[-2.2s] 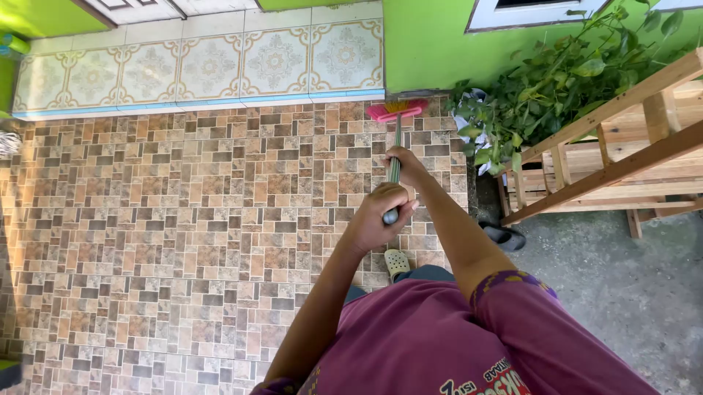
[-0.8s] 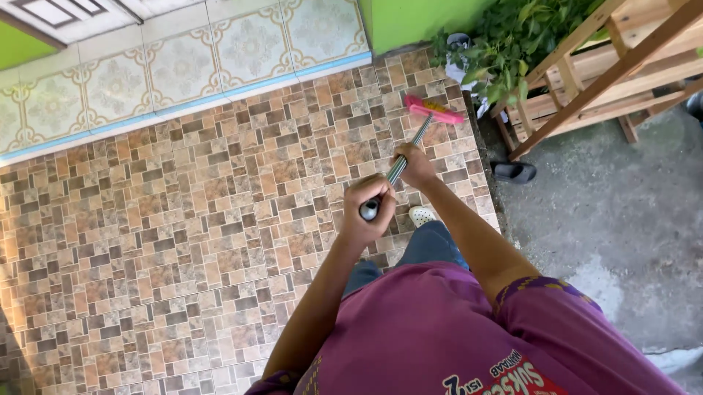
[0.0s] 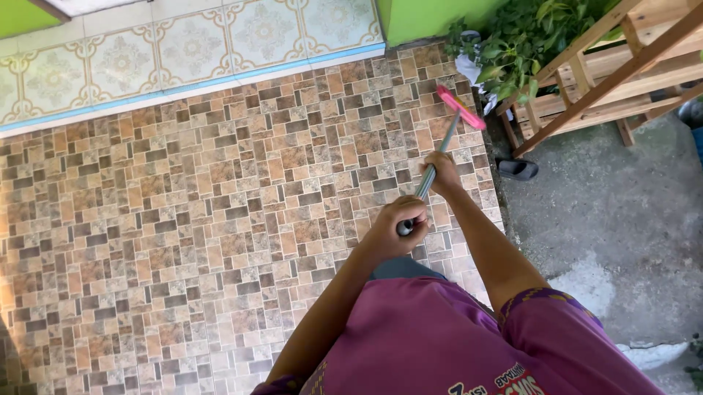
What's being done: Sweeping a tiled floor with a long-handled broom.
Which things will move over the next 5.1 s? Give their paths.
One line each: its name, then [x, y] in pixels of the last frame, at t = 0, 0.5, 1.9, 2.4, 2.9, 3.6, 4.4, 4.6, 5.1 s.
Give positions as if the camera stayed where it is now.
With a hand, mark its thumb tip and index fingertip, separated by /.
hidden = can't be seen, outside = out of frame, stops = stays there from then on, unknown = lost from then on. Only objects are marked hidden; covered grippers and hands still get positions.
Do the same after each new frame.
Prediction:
long-handled broom with pink head: [446, 143] [391, 161] [267, 189] [384, 202] [331, 208] [365, 187] [183, 231] [151, 248] [278, 242]
left hand: [427, 224]/[411, 225] [416, 248]/[404, 250] [206, 304]/[180, 305] [314, 289]/[302, 286] [285, 316]/[259, 321] [333, 288]/[315, 294] [157, 314]/[148, 321] [112, 370]/[84, 381] [217, 325]/[208, 322]
right hand: [422, 166]/[428, 166] [369, 183]/[375, 186] [271, 209]/[281, 211] [376, 210]/[382, 212] [321, 219]/[325, 218] [351, 203]/[359, 197] [201, 242]/[212, 242] [181, 260]/[188, 259] [286, 243]/[291, 242]

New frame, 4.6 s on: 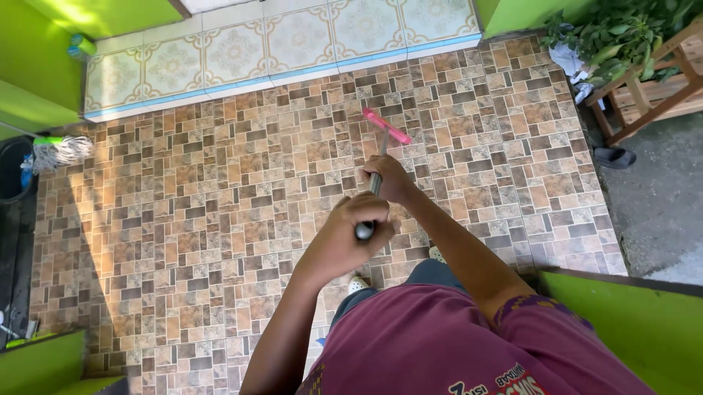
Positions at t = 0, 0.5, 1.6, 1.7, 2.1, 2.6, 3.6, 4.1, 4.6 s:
long-handled broom with pink head: [383, 147] [452, 172] [397, 152] [415, 153] [381, 152] [267, 162] [282, 197] [159, 204] [262, 204]
left hand: [398, 229]/[374, 237] [426, 230]/[416, 228] [373, 234]/[357, 237] [389, 221]/[375, 221] [349, 203]/[334, 203] [243, 218]/[227, 226] [219, 258]/[210, 255] [94, 282]/[70, 284] [186, 252]/[183, 254]
right hand: [364, 182]/[371, 182] [427, 191]/[431, 190] [382, 173]/[392, 178] [398, 172]/[405, 176] [363, 172]/[368, 175] [269, 183]/[278, 184] [283, 208]/[289, 210] [175, 217]/[184, 222] [267, 203]/[272, 207]

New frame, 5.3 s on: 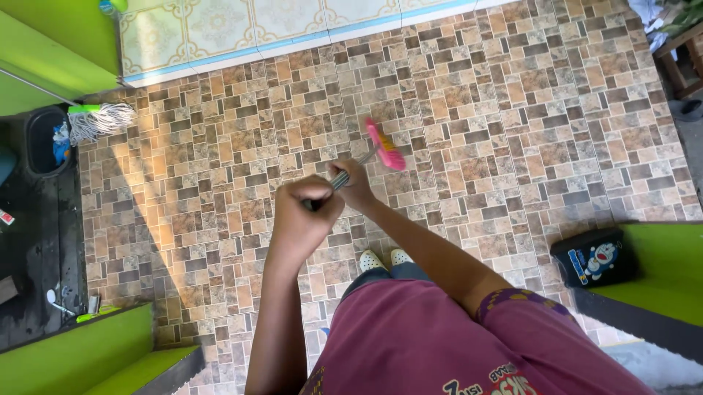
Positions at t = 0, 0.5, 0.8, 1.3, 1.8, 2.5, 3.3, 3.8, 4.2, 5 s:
long-handled broom with pink head: [367, 158] [388, 137] [406, 142] [284, 155] [239, 160] [264, 182] [279, 181] [257, 192] [150, 172] [180, 146]
left hand: [334, 198]/[318, 214] [356, 219]/[353, 226] [383, 198]/[379, 202] [234, 203]/[232, 210] [170, 234]/[161, 247] [196, 222]/[189, 232] [207, 240]/[195, 252] [174, 227]/[164, 234] [56, 221]/[36, 226] [120, 195]/[120, 196]
right hand: [326, 168]/[330, 169] [355, 162]/[367, 168] [388, 167]/[390, 169] [271, 173]/[277, 174] [239, 177]/[242, 180] [254, 188]/[254, 181] [269, 189]/[273, 192] [241, 193]/[245, 193] [149, 178]/[154, 176] [194, 169]/[194, 168]

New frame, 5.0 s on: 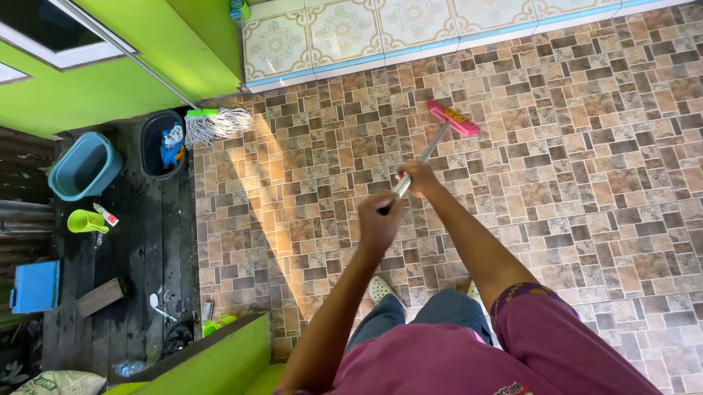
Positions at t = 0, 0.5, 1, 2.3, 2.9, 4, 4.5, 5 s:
long-handled broom with pink head: [428, 151] [381, 166] [499, 198] [418, 165] [278, 148] [250, 147] [303, 127] [281, 133]
left hand: [400, 203]/[403, 204] [343, 226]/[323, 242] [443, 231]/[433, 236] [354, 202]/[350, 202] [204, 175]/[189, 174] [184, 183]/[165, 181] [229, 173]/[227, 174] [211, 171]/[205, 170]
right hand: [399, 178]/[401, 177] [344, 184]/[343, 179] [444, 204]/[447, 205] [383, 181]/[384, 177] [256, 159]/[260, 161] [235, 158]/[241, 161] [286, 149]/[294, 152] [257, 156]/[263, 153]

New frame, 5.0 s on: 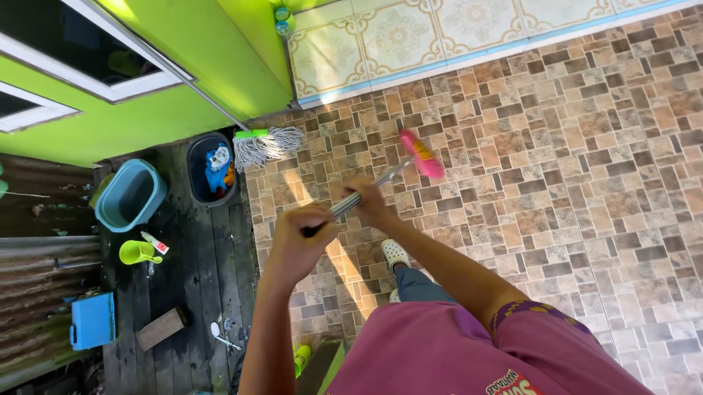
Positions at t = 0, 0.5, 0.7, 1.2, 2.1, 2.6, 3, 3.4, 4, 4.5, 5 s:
long-handled broom with pink head: [387, 177] [381, 140] [413, 118] [333, 126] [285, 169] [317, 218] [281, 249] [240, 256] [357, 247] [412, 225] [486, 286]
left hand: [335, 229]/[328, 229] [314, 218]/[299, 225] [361, 170]/[355, 173] [294, 179]/[294, 187] [282, 245]/[280, 258] [327, 285]/[311, 308] [271, 369]/outside [268, 308]/[265, 329] [341, 313]/[330, 338] [471, 319]/[459, 337] outside
right hand: [343, 195]/[349, 191] [340, 174]/[346, 177] [374, 144]/[380, 148] [303, 171]/[309, 167] [283, 217]/[293, 207] [321, 234]/[325, 229] [282, 263]/[289, 263] [259, 255]/[262, 257] [338, 263]/[344, 255] [383, 238]/[393, 240] [434, 292]/[442, 292]

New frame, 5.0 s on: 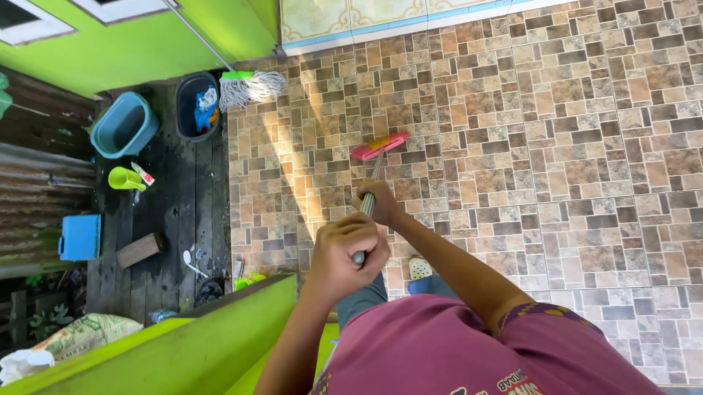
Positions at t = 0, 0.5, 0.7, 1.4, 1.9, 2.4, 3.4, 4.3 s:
long-handled broom with pink head: [377, 171] [327, 199] [342, 199] [469, 185] [455, 162] [387, 177] [540, 130] [553, 155]
left hand: [385, 237]/[366, 253] [389, 242]/[378, 263] [395, 249]/[380, 270] [482, 194]/[480, 183] [492, 164]/[488, 165] [417, 164]/[411, 166] [565, 137]/[562, 134] [555, 151]/[555, 149]
right hand: [355, 200]/[364, 200] [329, 208]/[336, 214] [336, 213]/[340, 215] [484, 192]/[478, 160] [695, 193]/[584, 219] [523, 148]/[497, 166] outside outside

